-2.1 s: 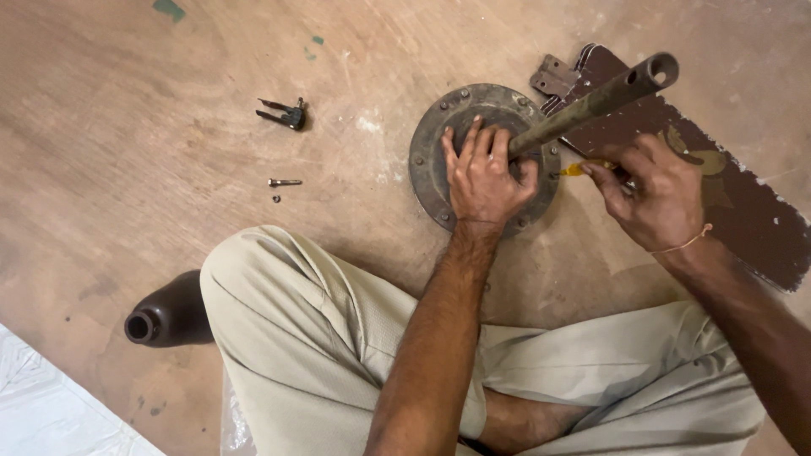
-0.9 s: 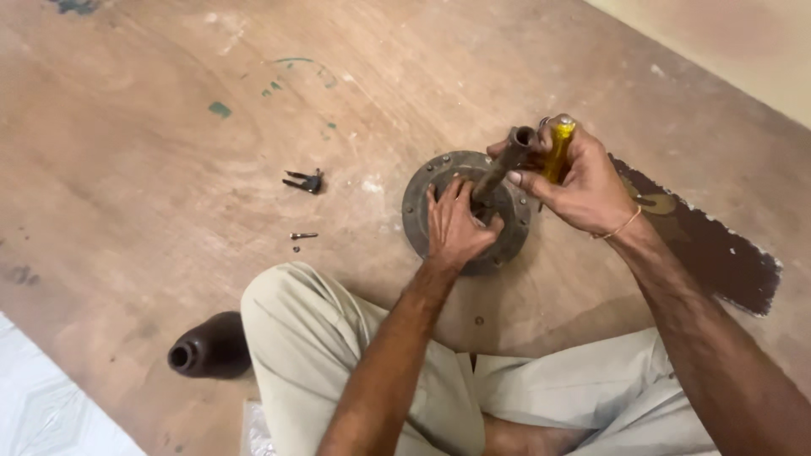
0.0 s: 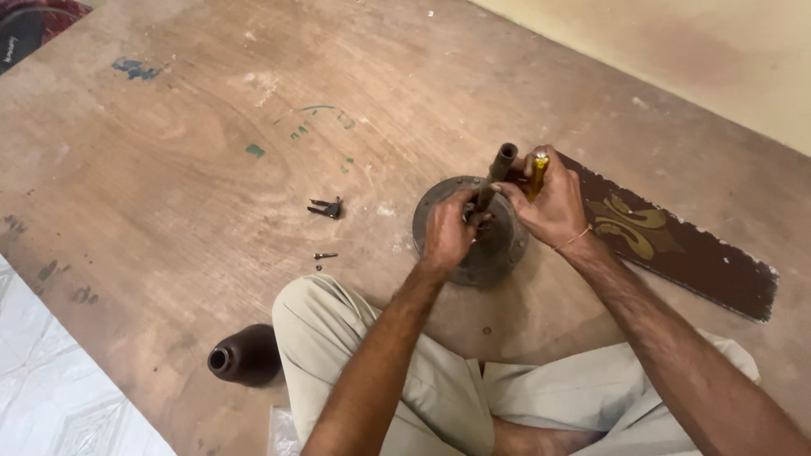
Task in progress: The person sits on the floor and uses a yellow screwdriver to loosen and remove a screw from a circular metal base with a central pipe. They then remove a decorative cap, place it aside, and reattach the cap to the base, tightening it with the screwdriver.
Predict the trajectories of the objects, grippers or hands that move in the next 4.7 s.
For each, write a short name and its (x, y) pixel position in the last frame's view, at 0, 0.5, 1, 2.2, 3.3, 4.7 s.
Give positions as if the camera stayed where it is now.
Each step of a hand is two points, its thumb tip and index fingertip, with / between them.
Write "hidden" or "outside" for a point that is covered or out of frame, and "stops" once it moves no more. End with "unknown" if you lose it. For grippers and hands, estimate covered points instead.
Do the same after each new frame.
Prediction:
yellow screwdriver: (537, 174) (539, 167) (536, 165) (525, 260) (525, 247) (481, 140)
round metal fan motor with pipe: (470, 231) (467, 230) (468, 228) (468, 219) (466, 210) (431, 157)
left hand: (484, 213)/(479, 192) (473, 216)/(479, 189) (473, 209)/(480, 187) (479, 207)/(466, 182) (461, 172)/(452, 172) (438, 145)/(430, 129)
right hand: (497, 184)/(530, 173) (486, 181)/(523, 167) (481, 178)/(523, 166) (515, 228)/(510, 236) (508, 214)/(506, 225) (440, 110)/(456, 140)

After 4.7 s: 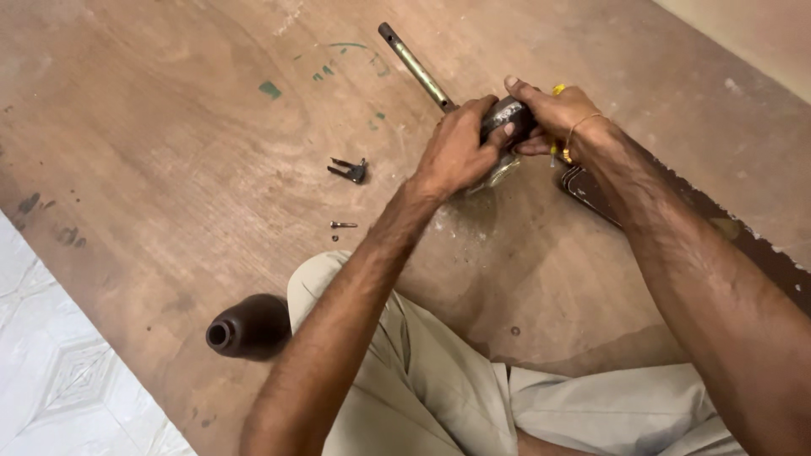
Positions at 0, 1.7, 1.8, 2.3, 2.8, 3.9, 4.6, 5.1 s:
yellow screwdriver: (556, 123) (535, 153) (525, 165) (513, 180) (507, 179) (502, 175) (504, 180) (499, 166)
round metal fan motor with pipe: (492, 139) hidden (491, 121) (489, 114) (486, 114) stops
gold decorative cap: (502, 170) (491, 142) stops
right hand: (511, 81)/(523, 119) (569, 136)/(542, 145) (556, 152)/(535, 157) (516, 189)/(524, 190) (510, 187)/(513, 184) (506, 185)/(508, 182) (500, 173)/(493, 171) (496, 172)/(493, 171)

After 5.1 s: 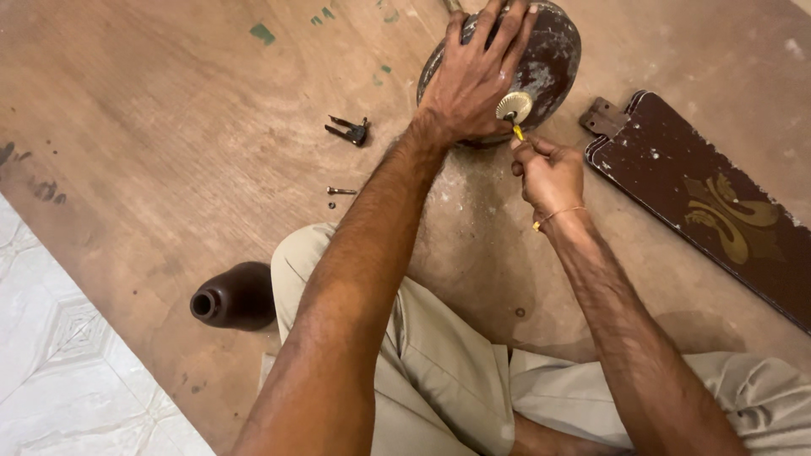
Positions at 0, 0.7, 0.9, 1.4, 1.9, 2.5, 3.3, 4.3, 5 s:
yellow screwdriver: (520, 134) (516, 128) (517, 128) (519, 130) (517, 135) (523, 135) (527, 149) (525, 139) (532, 150)
right hand: (515, 141)/(512, 140) (520, 159)/(517, 145) (527, 156)/(521, 127) (526, 143)/(524, 135) (517, 143)/(513, 136) (524, 160)/(522, 138) (527, 161)/(529, 135) (535, 150)/(532, 146) (533, 165)/(536, 134)

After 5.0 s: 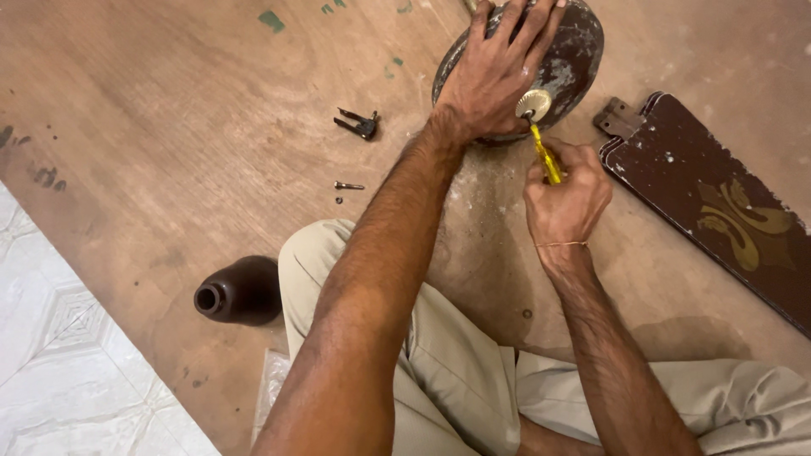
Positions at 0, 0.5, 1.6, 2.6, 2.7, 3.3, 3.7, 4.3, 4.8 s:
right hand: (544, 167)/(548, 136) (545, 152)/(559, 129) (540, 157)/(542, 132) (543, 155)/(542, 136) (541, 163)/(542, 138) (535, 164)/(540, 137) (541, 166)/(533, 145) (540, 171)/(546, 136) (538, 156)/(544, 140)

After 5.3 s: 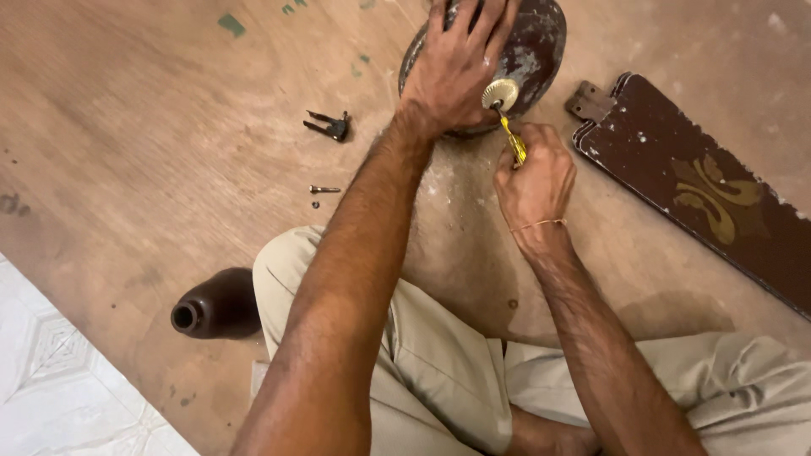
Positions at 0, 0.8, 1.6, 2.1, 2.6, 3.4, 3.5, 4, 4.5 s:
yellow screwdriver: (512, 138) (510, 136) (523, 118) (522, 107) (541, 157) (545, 200) (543, 196) (536, 193) (535, 190)
small cap screw: (498, 105) (497, 104) (498, 104) (499, 103) hidden hidden hidden (517, 187) (518, 188)
left hand: (512, 110)/outside (505, 113)/outside (505, 102)/outside (500, 97)/outside (510, 115)/outside stops
right hand: (515, 147)/(515, 123) (512, 143)/(507, 125) (505, 108)/(507, 118) (500, 105)/(502, 108) (527, 136)/(528, 138) (526, 196)/(524, 195) (522, 193)/(520, 191) (521, 190)/(522, 186) (522, 191)/(523, 184)

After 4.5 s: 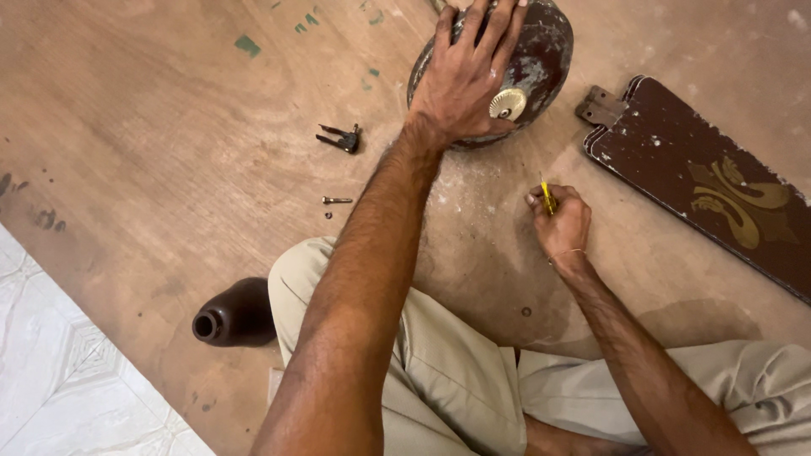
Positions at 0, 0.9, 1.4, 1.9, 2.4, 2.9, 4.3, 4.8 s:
yellow screwdriver: (547, 198) (561, 169) (547, 120) (552, 120) (551, 110) (536, 108) (546, 126) (548, 114)
left hand: (514, 121)/outside (516, 123)/(518, 1) (501, 96)/outside (485, 109)/(538, 5) (481, 115)/(528, 7) (483, 128)/(525, 10) (479, 119)/(522, 11) (480, 118)/(520, 10)
right hand: (533, 199)/(535, 192) (534, 163)/(539, 161) (505, 101)/(520, 116) (511, 106)/(523, 112) (500, 118)/(533, 106) (493, 130)/(532, 95) (500, 102)/(514, 113) (492, 121)/(531, 105)

